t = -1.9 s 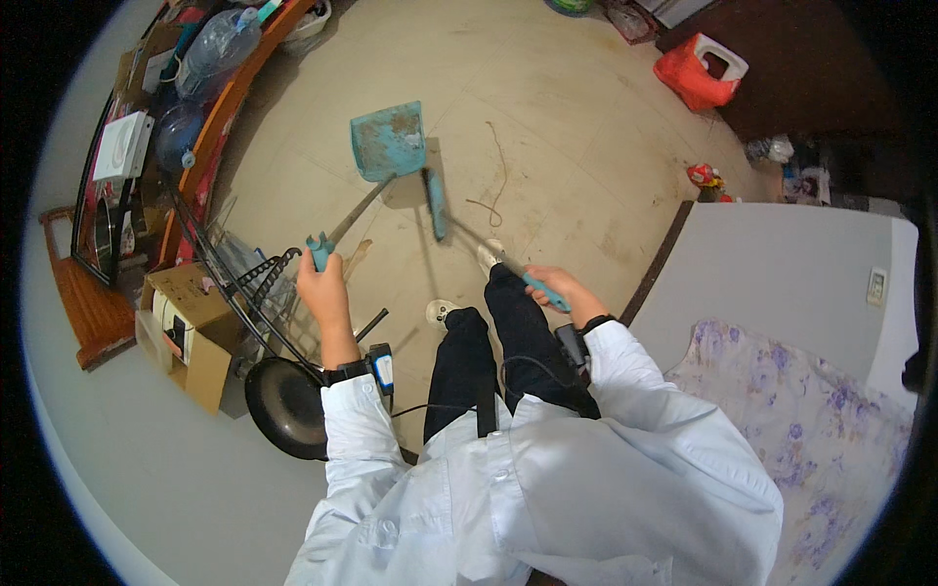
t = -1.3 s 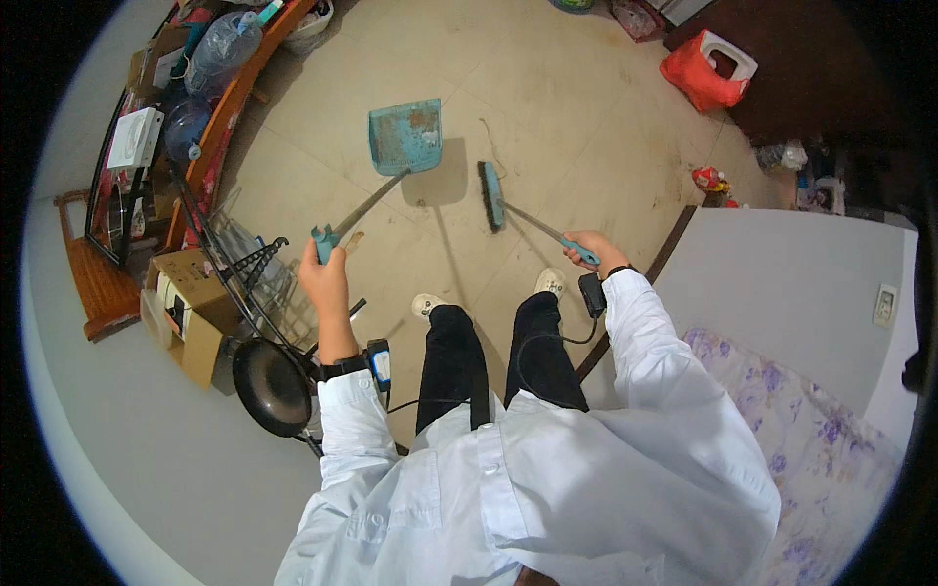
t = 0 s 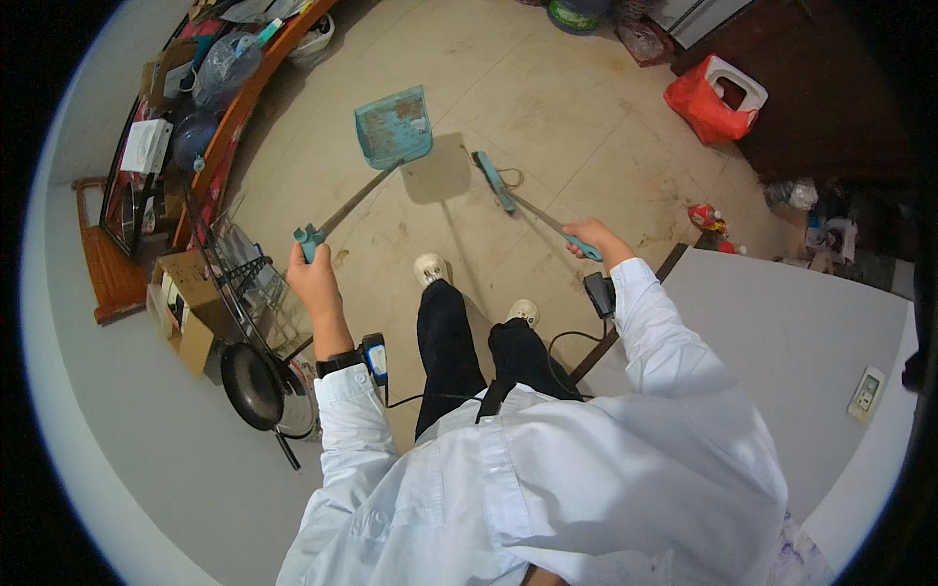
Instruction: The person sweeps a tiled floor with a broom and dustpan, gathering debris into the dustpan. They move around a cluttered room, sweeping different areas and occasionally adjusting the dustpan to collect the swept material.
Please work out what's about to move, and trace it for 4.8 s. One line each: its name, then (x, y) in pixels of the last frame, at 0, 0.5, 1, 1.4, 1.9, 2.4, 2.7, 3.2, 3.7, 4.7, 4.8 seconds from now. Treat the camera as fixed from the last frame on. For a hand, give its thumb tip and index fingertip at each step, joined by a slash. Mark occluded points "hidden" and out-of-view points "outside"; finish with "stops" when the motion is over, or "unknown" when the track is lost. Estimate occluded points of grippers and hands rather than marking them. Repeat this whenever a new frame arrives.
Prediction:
teal long-handled dustpan: (394, 130) (382, 94) (413, 96) (439, 130) (427, 135) (400, 141) (395, 139) (379, 148) (381, 157) (375, 55) (380, 58)
teal broom with metal shaft: (495, 183) (429, 133) (506, 131) (592, 185) (447, 139) (494, 98) (434, 126) (385, 130) (389, 160) (472, 125) (473, 119)
thin tan piece of string: (514, 176) (514, 176) (514, 176) (514, 176) (501, 164) (485, 151) hidden hidden hidden hidden hidden
left hand: (320, 244)/(319, 240) (303, 146)/(297, 140) (346, 101)/(352, 86) (382, 131)/(396, 125) (403, 135)/(417, 126) (347, 153)/(356, 142) (347, 159)/(355, 148) (340, 164)/(346, 153) (341, 174)/(344, 163) (342, 106)/(344, 92) (344, 105)/(346, 91)
right hand: (560, 229)/(562, 235) (477, 201)/(473, 206) (546, 242)/(539, 243) (564, 240)/(563, 241) (448, 217)/(446, 217) (485, 176)/(491, 177) (445, 214)/(452, 212) (442, 215)/(448, 216) (457, 234)/(463, 235) (515, 252)/(521, 251) (516, 251)/(523, 249)

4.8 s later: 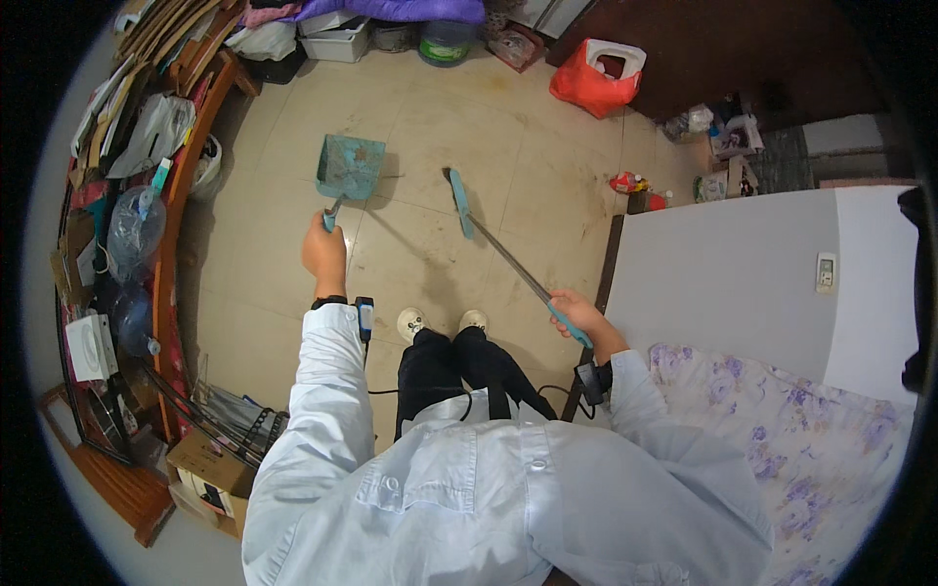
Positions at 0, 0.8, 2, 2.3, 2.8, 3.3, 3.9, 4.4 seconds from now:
teal long-handled dustpan: (350, 168) (405, 216) (349, 229) (326, 247) (330, 262) (314, 276) (292, 246) (289, 263)
teal broom with metal shaft: (462, 204) (492, 235) (450, 173) (442, 220) (373, 231) (376, 180) (330, 285) (332, 196)
thin tan piece of string: hidden (364, 229) (364, 229) (364, 229) (364, 229) (364, 229) (364, 229) (310, 203)
left hand: (333, 230)/(326, 213) (333, 256)/(328, 238) (307, 266)/(304, 251) (306, 270)/(306, 256) (301, 289)/(292, 278) (288, 310)/(277, 298) (268, 319)/(255, 306) (273, 305)/(263, 294)
right hand: (552, 301)/(549, 296) (531, 296)/(528, 297) (501, 284)/(494, 279) (477, 292)/(478, 288) (403, 293)/(401, 295) (441, 272)/(435, 270) (395, 305)/(395, 309) (435, 263)/(433, 258)

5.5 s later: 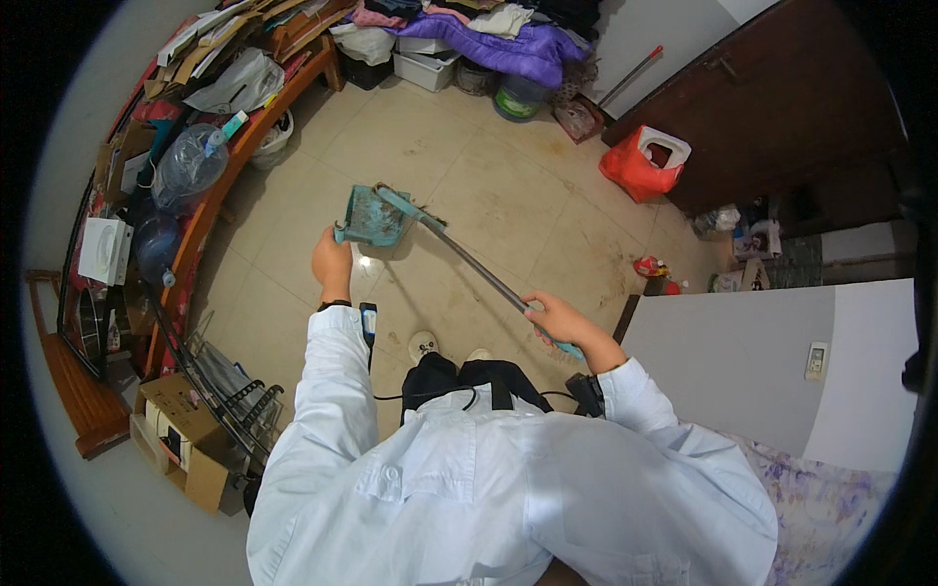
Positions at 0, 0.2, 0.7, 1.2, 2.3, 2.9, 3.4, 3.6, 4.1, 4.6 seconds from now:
teal long-handled dustpan: (375, 218) (389, 210) (419, 208) (469, 232) (573, 258) (580, 245) (546, 197) (521, 183) (439, 138) (377, 94)
teal broom with metal shaft: (412, 209) (415, 220) (459, 173) (554, 231) (586, 310) (632, 302) (535, 269) (533, 250) (394, 210) (429, 178)
thin tan piece of string: hidden hidden (417, 204) (468, 230) (562, 255) (565, 245) (533, 195) (511, 182) (441, 141) (378, 99)
left hand: (343, 242)/(334, 228) (348, 241)/(339, 227) (371, 236)/(362, 220) (410, 234)/(413, 217) (512, 249)/(504, 239) (516, 254)/(508, 245) (474, 240)/(463, 231) (448, 234)/(435, 225) (379, 178)/(372, 174) (329, 132)/(321, 129)
right hand: (527, 313)/(523, 302) (525, 309)/(521, 294) (543, 310)/(545, 302) (546, 334)/(541, 333) (562, 372)/(555, 371) (599, 342)/(598, 344) (512, 335)/(506, 336) (530, 328)/(522, 326) (434, 273)/(430, 279) (490, 232)/(484, 241)

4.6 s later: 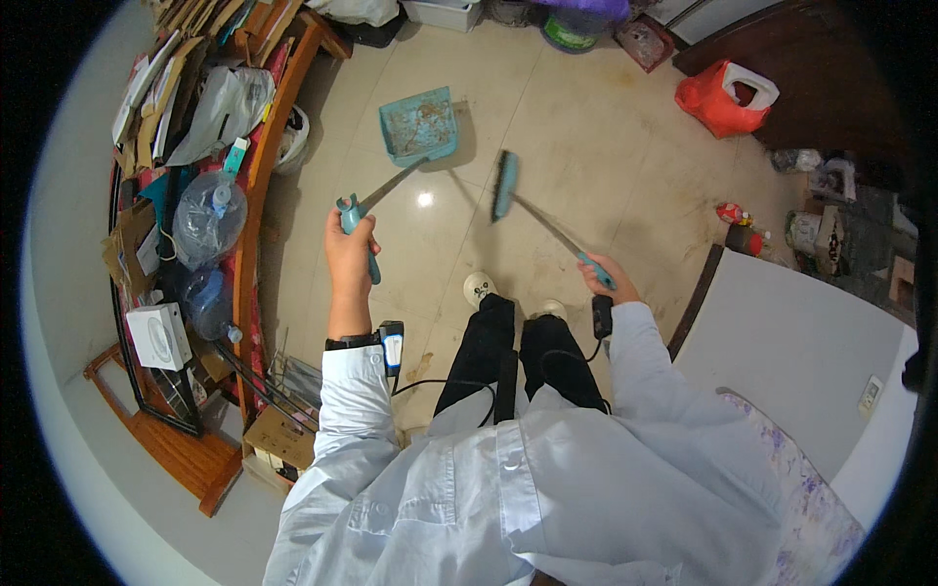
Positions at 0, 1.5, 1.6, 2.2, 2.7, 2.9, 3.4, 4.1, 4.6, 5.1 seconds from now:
teal long-handled dustpan: (419, 129) outside outside outside outside outside outside (704, 54) (742, 107) (749, 162)
teal broom with metal shaft: (506, 186) (403, 70) (354, 54) (313, 36) (450, 58) (438, 29) (547, 72) (597, 80) (639, 175) (586, 142)
left hand: (371, 214)/(357, 206) (359, 36)/(355, 28) (348, 25)/(346, 19) (326, 16)/(333, 9) outside outside outside outside (681, 26)/(687, 23) (713, 61)/(716, 61)
right hand: (589, 253)/(583, 263) (471, 130)/(466, 142) (406, 111)/(401, 121) (372, 72)/(365, 79) (476, 124)/(469, 127) (456, 100)/(451, 105) (556, 158)/(548, 158) (586, 147)/(578, 146) (596, 243)/(589, 240) (564, 224)/(562, 225)

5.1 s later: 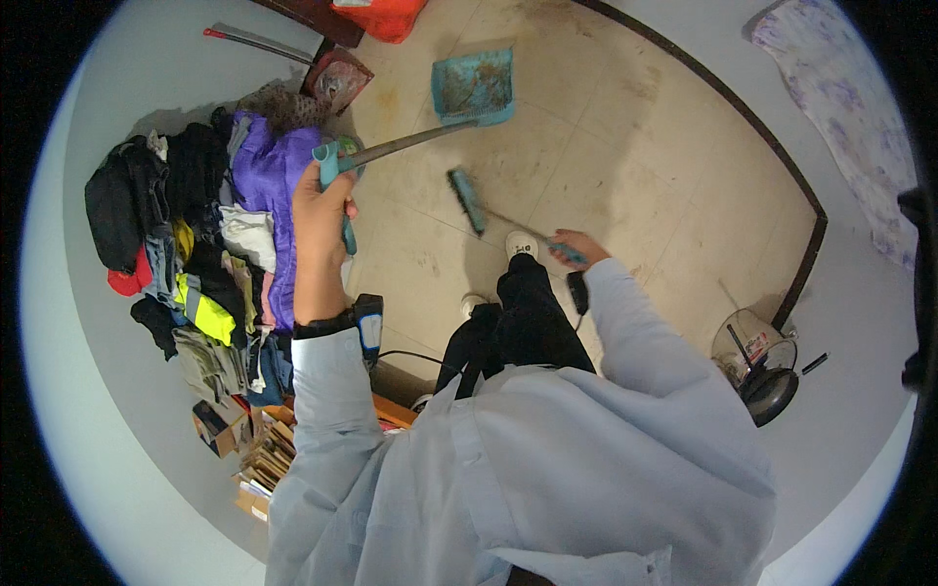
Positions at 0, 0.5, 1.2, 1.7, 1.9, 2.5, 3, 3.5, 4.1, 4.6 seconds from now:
teal long-handled dustpan: (473, 89) (431, 40) outside outside outside outside (659, 25) (653, 41) (622, 11) (621, 46)
teal broom with metal shaft: (469, 202) (559, 137) (343, 84) (469, 63) (428, 35) (522, 56) (543, 46) (582, 109) (561, 44) (601, 116)
left hand: (351, 174)/(348, 160) (313, 130)/(309, 118) (276, 43)/(279, 34) (279, 7)/outside outside outside outside outside outside outside
right hand: (553, 237)/(554, 235) (612, 197)/(612, 203) (389, 124)/(386, 129) (477, 130)/(471, 134) (429, 96)/(424, 101) (538, 150)/(530, 152) (524, 115)/(516, 115) (554, 204)/(547, 199) (516, 101)/(508, 95) (526, 179)/(522, 171)

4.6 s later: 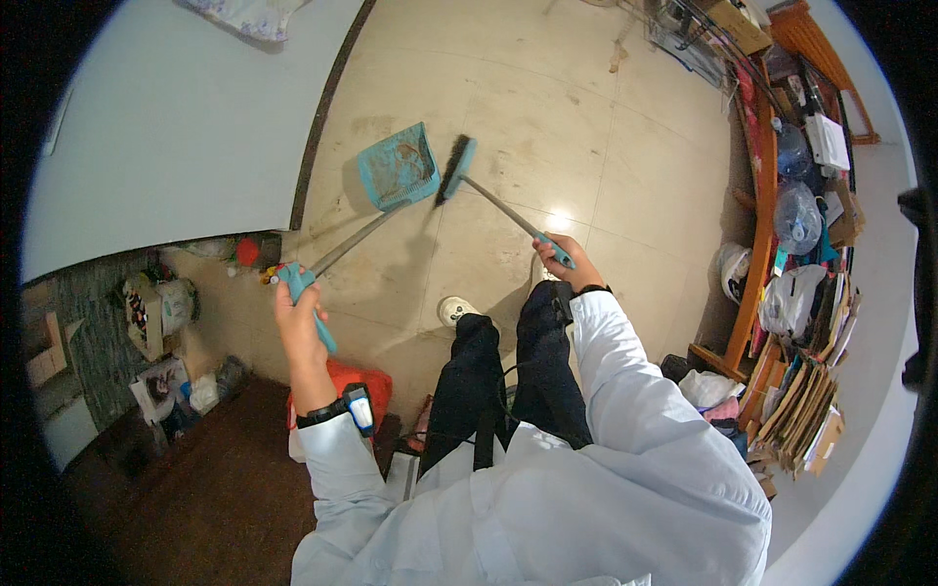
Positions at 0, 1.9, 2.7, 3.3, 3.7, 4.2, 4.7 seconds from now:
teal long-handled dustpan: (399, 168) (409, 228) (383, 266) (370, 300) (337, 352) (288, 433) (268, 445)
teal broom with metal shaft: (459, 171) (435, 220) (435, 203) (397, 268) (400, 232) (324, 310) (291, 330)
left hand: (313, 286)/(303, 270) (400, 258)/(410, 236) (372, 310)/(376, 296) (372, 337)/(371, 319) (341, 395)/(328, 382) (310, 482)/(303, 471) (258, 490)/(262, 482)
right hand: (547, 234)/(540, 239) (551, 318)/(546, 306) (543, 296)/(541, 286) (514, 308)/(509, 303) (423, 263)/(427, 267) (311, 272)/(325, 283) (233, 280)/(242, 293)

